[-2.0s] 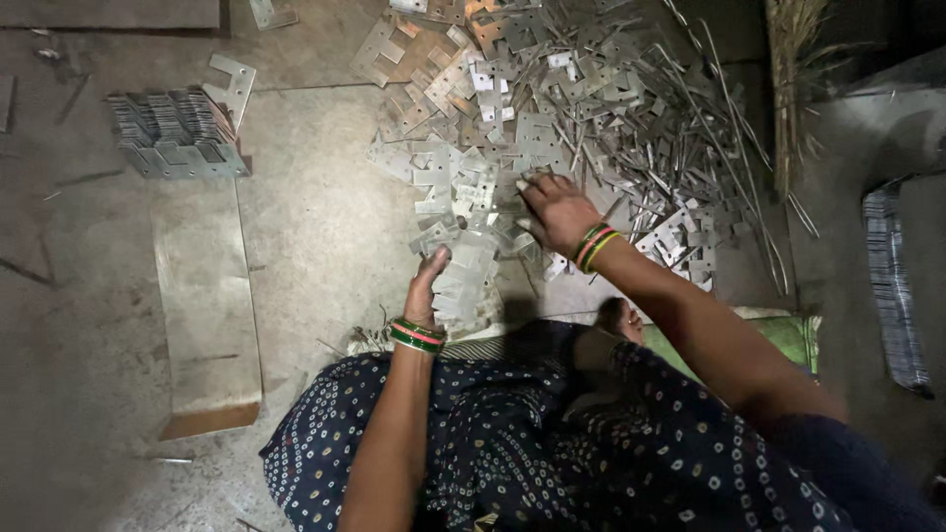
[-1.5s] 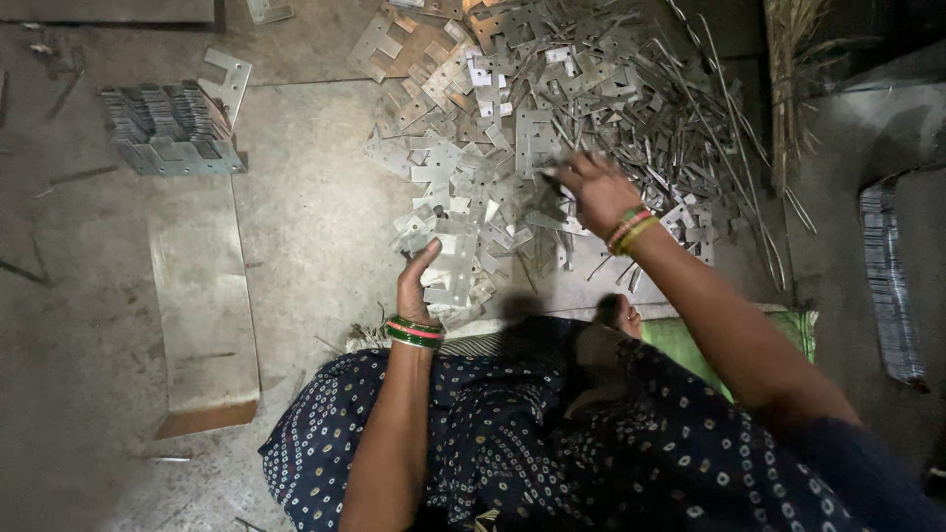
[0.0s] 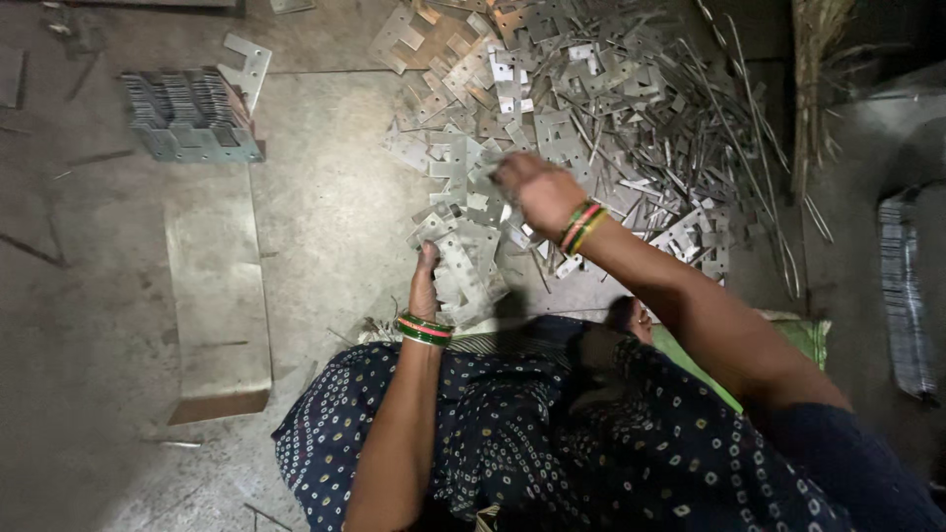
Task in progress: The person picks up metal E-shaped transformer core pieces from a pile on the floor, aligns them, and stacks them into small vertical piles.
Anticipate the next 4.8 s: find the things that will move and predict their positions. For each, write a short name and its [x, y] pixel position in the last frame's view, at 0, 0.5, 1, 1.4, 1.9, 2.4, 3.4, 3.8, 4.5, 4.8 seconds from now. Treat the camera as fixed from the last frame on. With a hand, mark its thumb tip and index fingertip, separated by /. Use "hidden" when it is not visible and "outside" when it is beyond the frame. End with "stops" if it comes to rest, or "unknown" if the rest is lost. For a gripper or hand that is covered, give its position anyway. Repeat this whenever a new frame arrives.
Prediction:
left hand: [422, 243]/[452, 235] [423, 244]/[442, 234] [419, 236]/[449, 231] [428, 240]/[451, 234] [423, 242]/[454, 235] [424, 237]/[452, 229] [435, 241]/[463, 236] [438, 241]/[461, 236] [444, 243]/[465, 234] [432, 241]/[461, 233]
right hand: [519, 199]/[497, 168] [535, 199]/[526, 182] [523, 238]/[508, 221] [515, 255]/[502, 238] [530, 213]/[525, 181] [572, 201]/[567, 178] [539, 257]/[562, 217] [578, 239]/[578, 218] [598, 196]/[596, 181] [543, 238]/[535, 213]

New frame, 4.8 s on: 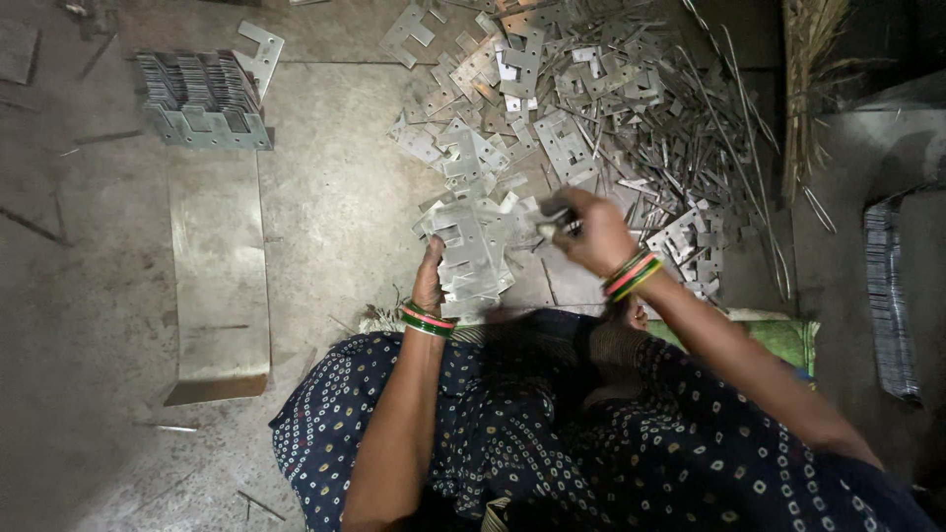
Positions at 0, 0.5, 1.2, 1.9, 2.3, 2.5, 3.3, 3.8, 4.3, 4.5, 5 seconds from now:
thick stack of E-shaped metal plates: [471, 257] [468, 258] [456, 267] [467, 257] [461, 253] [459, 254] [454, 265] [446, 263] [446, 274] [432, 267] [364, 247]
E-shaped metal plate: [563, 146] [563, 146] [563, 135] [479, 216] hidden hidden hidden hidden hidden hidden hidden
E-shaped metal plate: hidden [551, 204] [551, 204] [551, 204] [551, 204] [551, 204] [446, 283] [443, 277] hidden hidden hidden
left hand: [435, 238]/[463, 231] [436, 238]/[457, 229] [431, 246]/[450, 238] [436, 245]/[457, 232] [431, 247]/[449, 234] [432, 247]/[451, 233] [423, 250]/[449, 238] [422, 246]/[442, 237] [422, 251]/[453, 243] [420, 252]/[432, 235] [372, 287]/[361, 229]
right hand: [547, 239]/[540, 213] [609, 248]/[601, 238] [549, 170]/[574, 135] [537, 230]/[526, 204] [578, 172]/[593, 146] [589, 168]/[589, 152] [585, 190]/[589, 166] [583, 217]/[579, 203] [481, 257]/[464, 190] [458, 272]/[449, 208] [369, 284]/[355, 202]

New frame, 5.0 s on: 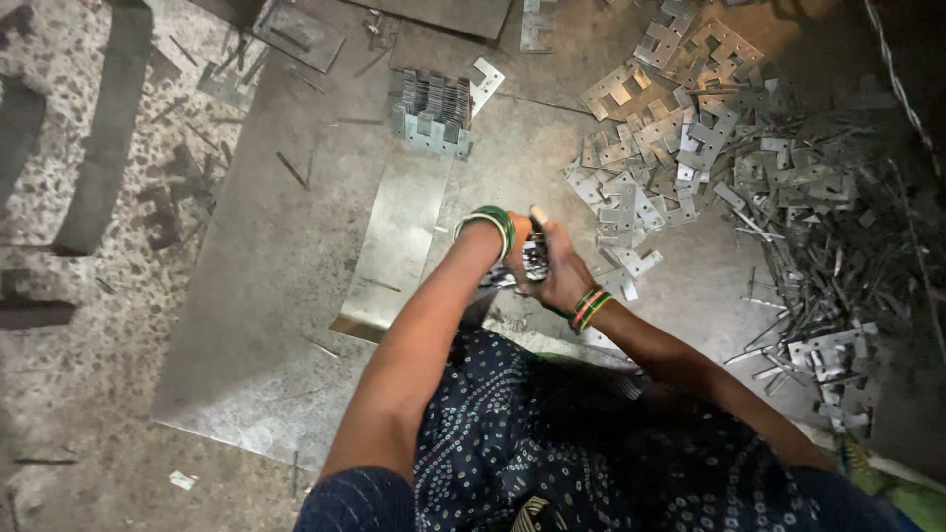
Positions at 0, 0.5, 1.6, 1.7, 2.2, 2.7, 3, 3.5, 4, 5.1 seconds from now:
thick stack of E-shaped metal plates: [529, 254] [511, 257] [523, 252] [517, 254] [519, 252] [518, 246] [517, 249] [532, 246] [531, 227] [463, 181]
left hand: [522, 289]/[527, 241] [465, 211]/[486, 200] [457, 215]/[485, 194] [459, 215]/[485, 195] [463, 207]/[491, 185] [475, 212]/[497, 192] [492, 217]/[497, 193] [524, 272]/[518, 227] [543, 258]/[508, 219] [437, 206]/[442, 150]
right hand: [522, 285]/[541, 215] [523, 279]/[536, 210] [530, 278]/[553, 196] [529, 279]/[542, 198] [540, 287]/[541, 217] [531, 270]/[538, 196] [530, 275]/[546, 203] [542, 282]/[566, 204] [584, 282]/[609, 234] [533, 253]/[527, 227]

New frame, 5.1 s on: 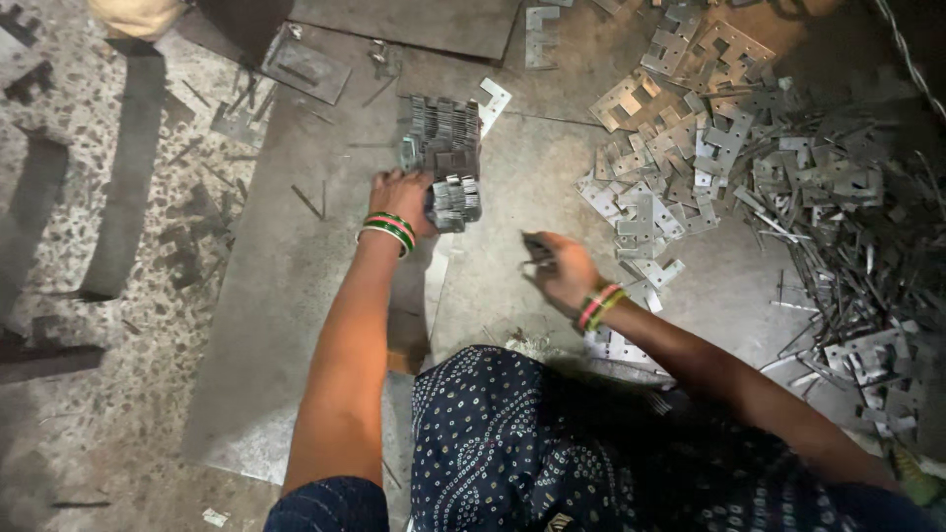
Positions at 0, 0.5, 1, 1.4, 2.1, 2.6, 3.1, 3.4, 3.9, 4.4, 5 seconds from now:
thick stack of E-shaped metal plates: [452, 201] [429, 164] stops
small stack of E-shaped metal plates: hidden hidden hidden [564, 306] [540, 295] [535, 284] [568, 286] [577, 288] [554, 274] [567, 269] [587, 277]
left hand: [430, 229]/[428, 173] [490, 231]/[474, 180] [573, 293]/[564, 281] [550, 256]/[584, 268] [515, 247]/[554, 254] [511, 242]/[517, 244] [567, 255]/[547, 239] [577, 257]/[554, 244] [554, 248]/[534, 237] [574, 246]/[553, 232] [592, 255]/[578, 235]
right hand: [530, 268]/[520, 242] [685, 251]/[684, 230] [638, 310]/[626, 288] [613, 324]/[610, 307] [602, 293]/[579, 267] [772, 330]/[757, 323] [713, 318]/[720, 297] [704, 290]/[701, 272] [634, 204]/[631, 146] [641, 226]/[629, 168] [704, 202]/[734, 191]

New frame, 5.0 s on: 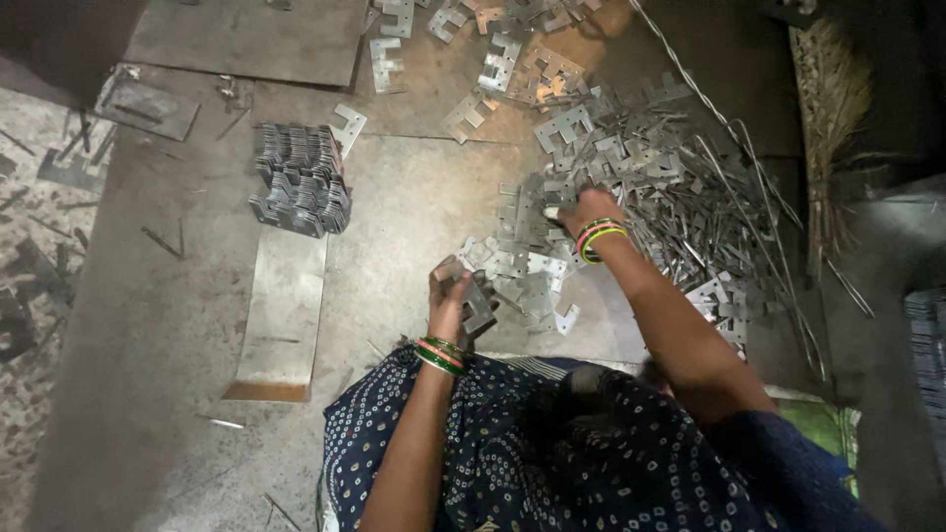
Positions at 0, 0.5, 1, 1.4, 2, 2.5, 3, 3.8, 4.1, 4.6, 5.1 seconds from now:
left hand: [465, 275]/[453, 258] [458, 258]/[485, 267] [475, 272]/[470, 248] [461, 261]/[475, 247] [433, 259]/[460, 252] [443, 257]/[451, 253] [459, 269]/[466, 258] [433, 263]/[464, 251] [436, 263]/[456, 249] [446, 260]/[485, 261] [430, 258]/[473, 255]
right hand: [558, 213]/[581, 200] [543, 264]/[539, 234] [595, 220]/[598, 205] [565, 226]/[567, 198] [550, 241]/[524, 211] [555, 238]/[545, 222] [518, 211]/[540, 188] [552, 224]/[569, 205] [558, 202]/[567, 180] [525, 255]/[493, 231] [536, 236]/[522, 214]

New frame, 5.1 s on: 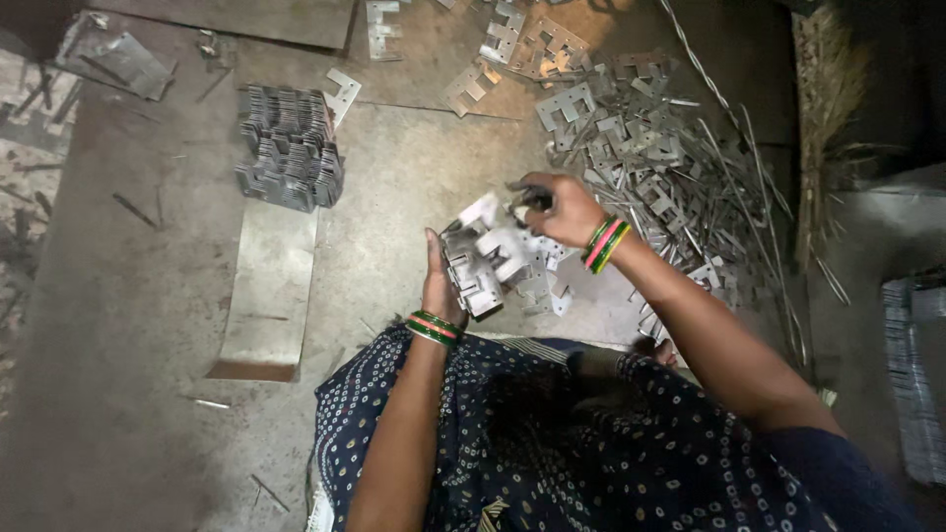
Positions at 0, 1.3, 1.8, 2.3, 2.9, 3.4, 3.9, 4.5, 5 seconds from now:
left hand: [428, 234]/[472, 231] [457, 233]/[470, 231] [462, 235]/[470, 230] [459, 235]/[492, 240] [456, 238]/[478, 236] [468, 237]/[487, 240] [473, 252]/[478, 245] [448, 244]/[461, 236] [423, 238]/[452, 231]
right hand: [538, 214]/[523, 191] [541, 280]/[561, 247] [548, 278]/[566, 240] [542, 255]/[544, 227] [561, 247]/[559, 225] [574, 254]/[557, 232] [562, 224]/[556, 204] [534, 255]/[508, 216] [529, 239]/[519, 212]

